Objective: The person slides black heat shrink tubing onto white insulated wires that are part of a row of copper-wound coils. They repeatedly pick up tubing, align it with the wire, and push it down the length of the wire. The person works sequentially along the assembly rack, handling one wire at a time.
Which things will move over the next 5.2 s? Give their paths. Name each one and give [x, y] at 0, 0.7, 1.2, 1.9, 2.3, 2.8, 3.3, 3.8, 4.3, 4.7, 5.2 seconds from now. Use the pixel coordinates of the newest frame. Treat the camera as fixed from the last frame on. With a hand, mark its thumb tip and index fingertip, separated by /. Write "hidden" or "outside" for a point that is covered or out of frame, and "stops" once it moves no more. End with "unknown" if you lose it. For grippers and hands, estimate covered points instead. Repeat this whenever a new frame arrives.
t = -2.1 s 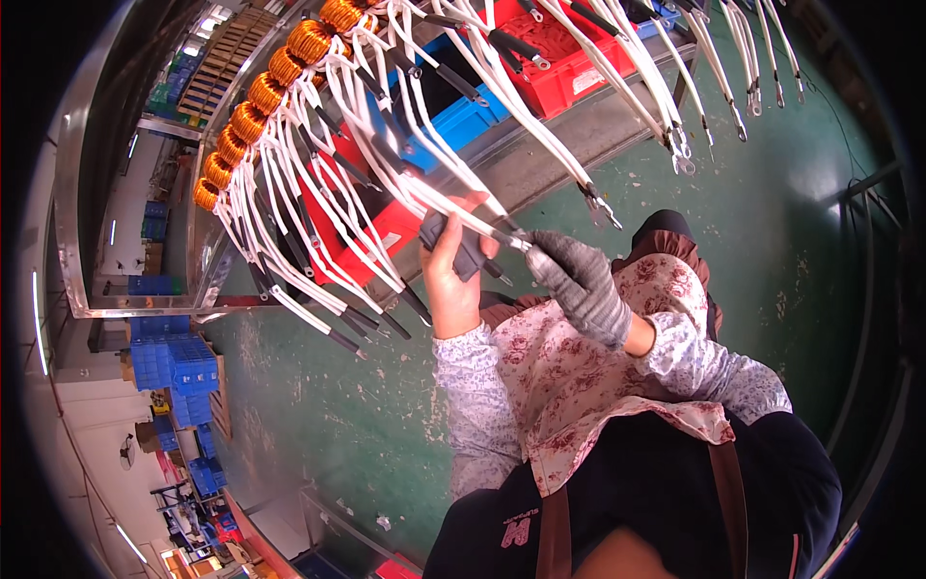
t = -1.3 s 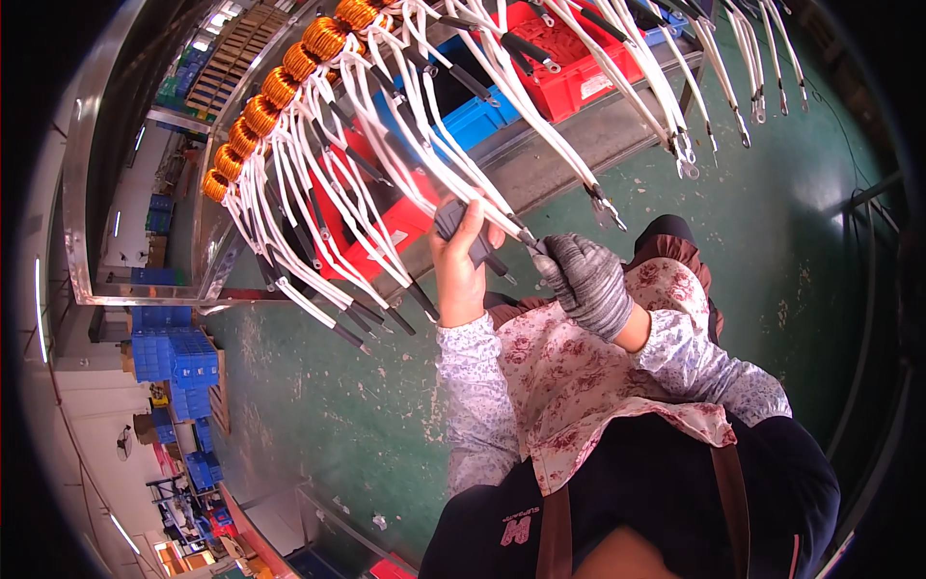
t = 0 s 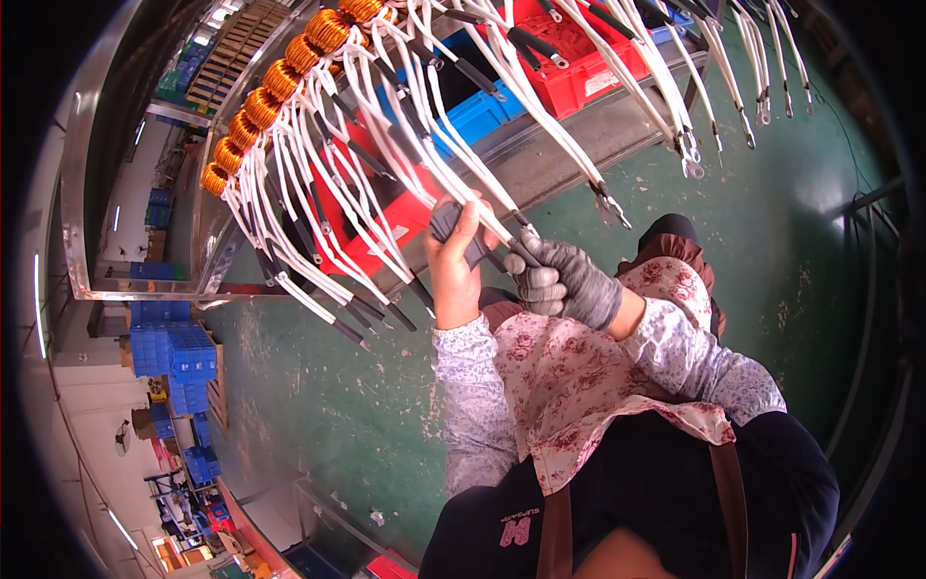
bundle of black heat shrink tubes: [457, 232] [460, 234] [466, 234] [452, 249] [434, 274] [528, 270] [473, 229] [479, 199] [487, 201] stops
black heat shrink tube: [524, 253] [522, 250] [530, 248] [520, 252] [505, 245] hidden hidden hidden hidden hidden hidden
black heat shrink tube: hidden hidden hidden hidden hidden [562, 253] [564, 250] [579, 269] [568, 268] [570, 260] [552, 224]
white insulated wire: [463, 151] [463, 151] [463, 151] [463, 151] [463, 151] [463, 151] [467, 153] [470, 136] stops
left hand: [469, 204]/[474, 194] [473, 206]/[479, 197] [477, 202]/[487, 196] [461, 235]/[455, 206] [446, 258]/[434, 230] [556, 269]/[544, 235] [487, 208]/[483, 194] [497, 177]/[498, 164] [504, 178]/[507, 166] [505, 182]/[508, 171] [510, 181]/[513, 172]
right hand: [530, 230]/[517, 261] [528, 239]/[516, 262] [525, 235]/[512, 256] [530, 232]/[513, 263] [519, 261]/[513, 261] [562, 264]/[565, 238] [577, 246]/[553, 256] [581, 255]/[552, 266] [578, 245]/[543, 256] [575, 239]/[546, 251] [553, 215]/[543, 237]

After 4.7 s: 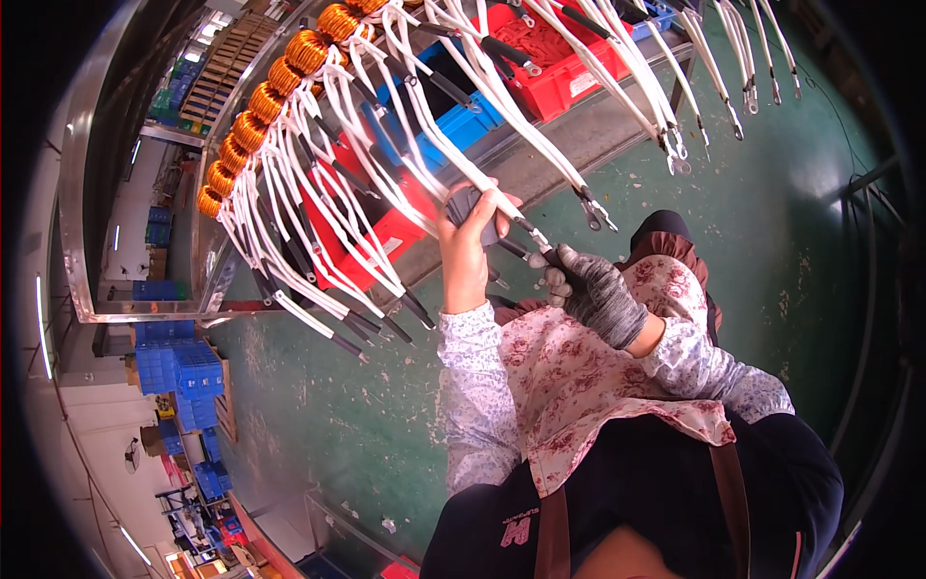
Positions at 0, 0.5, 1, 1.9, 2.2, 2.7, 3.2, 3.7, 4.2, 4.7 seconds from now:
bundle of black heat shrink tubes: [470, 214] [474, 214] [477, 212] [473, 214] [469, 216] [466, 228] [508, 264] [532, 220] [531, 218] [494, 209]
black heat shrink tube: [558, 265] [537, 231] [538, 228] [533, 230] [525, 227] [513, 234] hidden hidden hidden hidden
black heat shrink tube: hidden hidden hidden hidden hidden hidden [538, 249] [611, 253] [606, 243] [578, 250]
white insulated wire: [521, 130] [521, 130] [521, 130] [521, 130] [521, 130] [521, 130] [521, 130] [521, 130] [521, 130] [503, 138]
left hand: [489, 192]/[492, 181] [493, 191]/[497, 182] [494, 187]/[500, 180] [493, 186]/[498, 178] [489, 189]/[496, 180] [483, 207]/[478, 188] [543, 265]/[518, 217] [565, 216]/[555, 189] [564, 214]/[557, 189] [518, 198]/[508, 149]
right hand: [562, 244]/[534, 258] [538, 222]/[530, 244] [537, 221]/[527, 247] [538, 206]/[532, 237] [539, 224]/[529, 254] [532, 231]/[525, 236] [547, 253]/[550, 234] [633, 246]/[610, 255] [620, 240]/[601, 242] [594, 255]/[574, 251]

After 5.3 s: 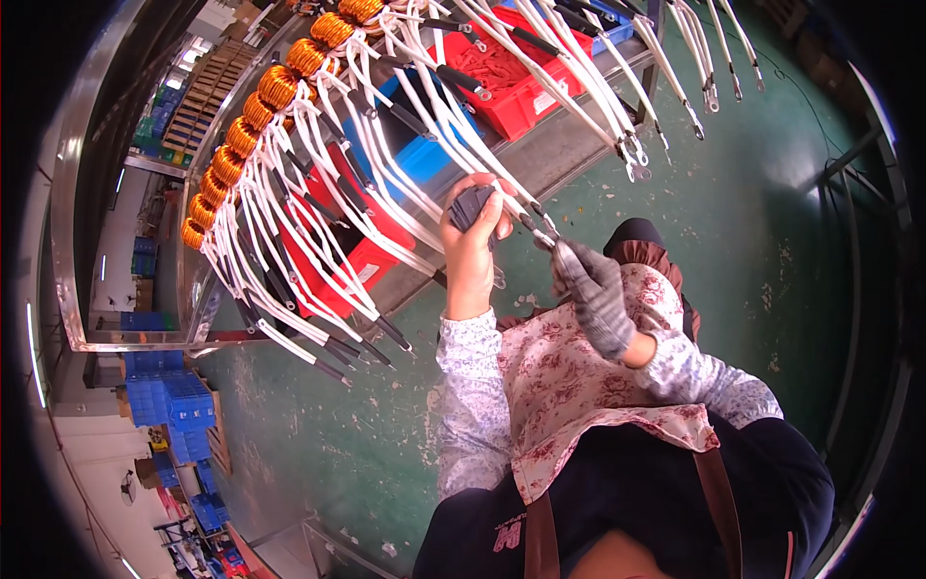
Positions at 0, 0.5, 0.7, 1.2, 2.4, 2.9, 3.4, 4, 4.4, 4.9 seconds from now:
bundle of black heat shrink tubes: [472, 211] [468, 214] [469, 217] [468, 218] [512, 232] [494, 215] [489, 206] [489, 205] [488, 211] [494, 249]
black heat shrink tube: [561, 249] [529, 228] [525, 237] [516, 233] hidden [532, 211] stops
black heat shrink tube: hidden hidden hidden hidden [615, 249] [587, 258] [560, 216] [561, 217] [551, 208] [558, 206]
left hand: [498, 195]/[491, 177] [495, 198]/[490, 183] [494, 201]/[489, 187] [493, 203]/[489, 187] [549, 228]/[538, 202] [519, 200]/[512, 170] [517, 190]/[508, 164] [513, 188]/[508, 165] [513, 195]/[504, 171] [506, 247]/[503, 204]
right hand: [559, 246]/[542, 245] [540, 220]/[534, 252] [535, 236]/[523, 256] [532, 232]/[515, 259] [614, 217]/[602, 211] [594, 241]/[565, 257] [570, 201]/[540, 212] [570, 209]/[561, 245] [561, 192]/[554, 224] [572, 192]/[567, 218]

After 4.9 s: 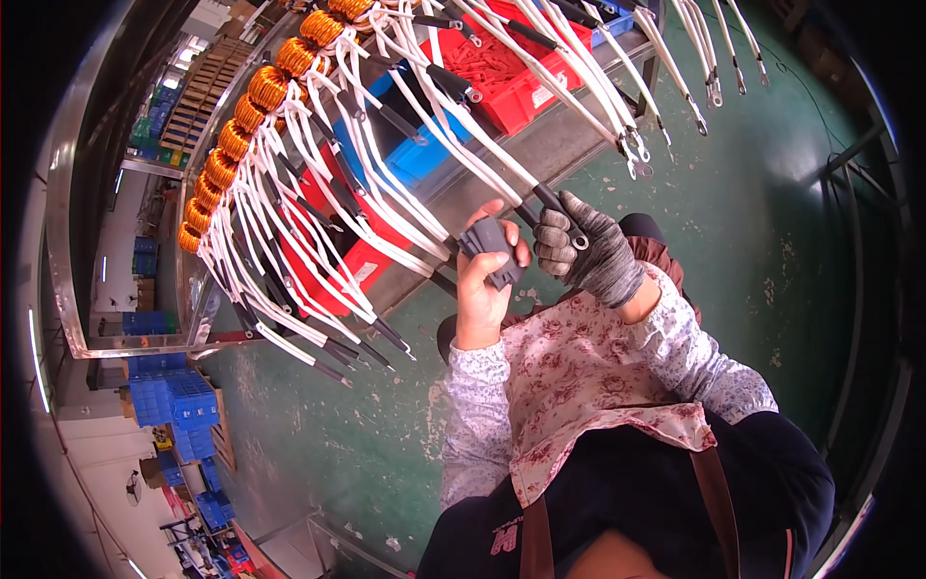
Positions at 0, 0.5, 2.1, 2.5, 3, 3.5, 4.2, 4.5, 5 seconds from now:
bundle of black heat shrink tubes: [489, 250] [531, 265] [556, 339] [558, 339] [558, 341] [558, 341] [563, 332] [557, 312] [562, 309]
black heat shrink tube: hidden hidden [679, 158] [642, 134] [635, 133] [643, 117] [637, 138] stops
white insulated wire: [590, 72] [590, 72] [590, 72] [599, 64] [593, 63] [598, 54] [589, 62] stops
left hand: [501, 249]/[499, 204] [564, 266]/[544, 222] [572, 341]/[568, 327] [574, 343]/[569, 330] [574, 345]/[569, 331] [573, 344]/[569, 330] [576, 331]/[575, 313] [573, 309]/[564, 282] [581, 308]/[562, 271]
right hand: [569, 191]/[564, 218] [554, 253]/[558, 231] [673, 161]/[674, 142] [652, 119]/[617, 130] [650, 123]/[633, 146] [658, 108]/[645, 128] [656, 133]/[637, 159] [599, 260]/[582, 267] [584, 291]/[574, 284]

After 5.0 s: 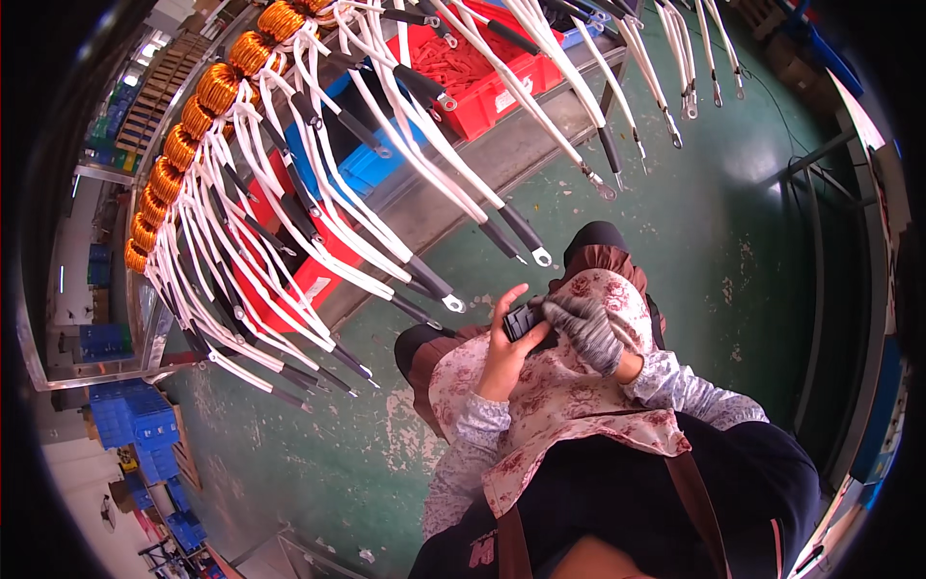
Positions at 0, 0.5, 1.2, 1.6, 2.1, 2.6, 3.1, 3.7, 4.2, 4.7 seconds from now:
bundle of black heat shrink tubes: [527, 324] [524, 333] [523, 337] [524, 337] [526, 338] [522, 345] [525, 345] [498, 201] [498, 187] [498, 184]
black heat shrink tube: [541, 308] [602, 209] [612, 209] [615, 212] [579, 225] [565, 220] [560, 206] [568, 242] [554, 219] [542, 212]
white insulated wire: [527, 101] [527, 101] [525, 101] [525, 101] [508, 114] [495, 116] [488, 112] [493, 120] [487, 116] [481, 110]
left hand: [547, 323]/[526, 285] [546, 332]/[534, 302] [545, 338]/[534, 310] unknown
right hand: [550, 306]/[538, 298] [617, 207]/[599, 208] [621, 200]/[601, 212] [625, 202]/[600, 208] [593, 211]/[565, 223] [572, 205]/[540, 212] [568, 190]/[538, 203] [584, 226]/[548, 242] [549, 221]/[549, 211] [557, 212]/[548, 234]

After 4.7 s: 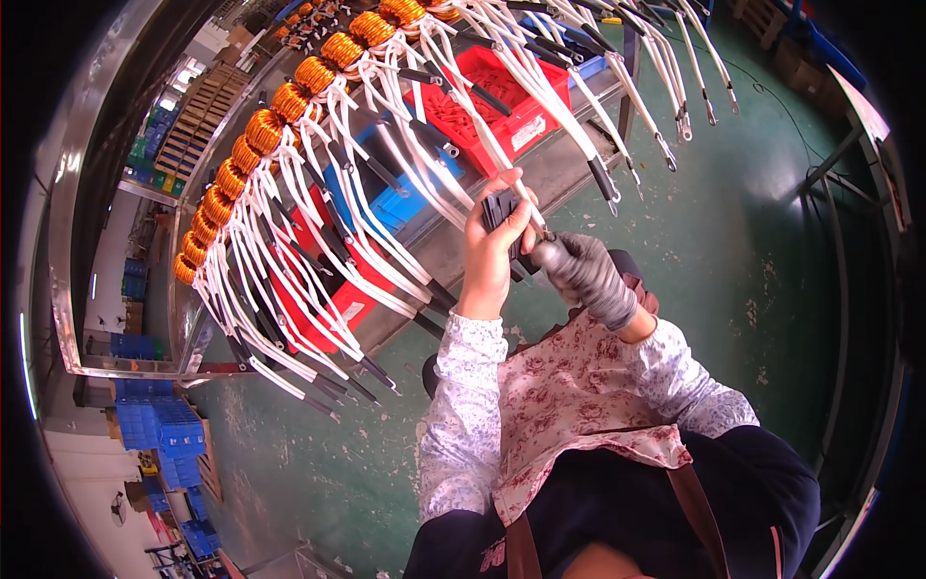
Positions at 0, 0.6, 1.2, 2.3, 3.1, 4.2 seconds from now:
bundle of black heat shrink tubes: [501, 217] [505, 221] [502, 217] [501, 345] hidden [557, 268]
black heat shrink tube: [550, 242] [553, 238] [563, 246] [559, 217] stops
left hand: [525, 202]/[519, 173] [533, 206]/[522, 172] [526, 201]/[521, 171] [522, 345]/[513, 314] [562, 369]/[559, 356] [577, 259]/[556, 241]
right hand: [552, 239]/[549, 259] [561, 230]/[552, 257] [573, 220]/[558, 259] [541, 332]/[551, 323] [592, 391]/[595, 393] [578, 242]/[566, 255]

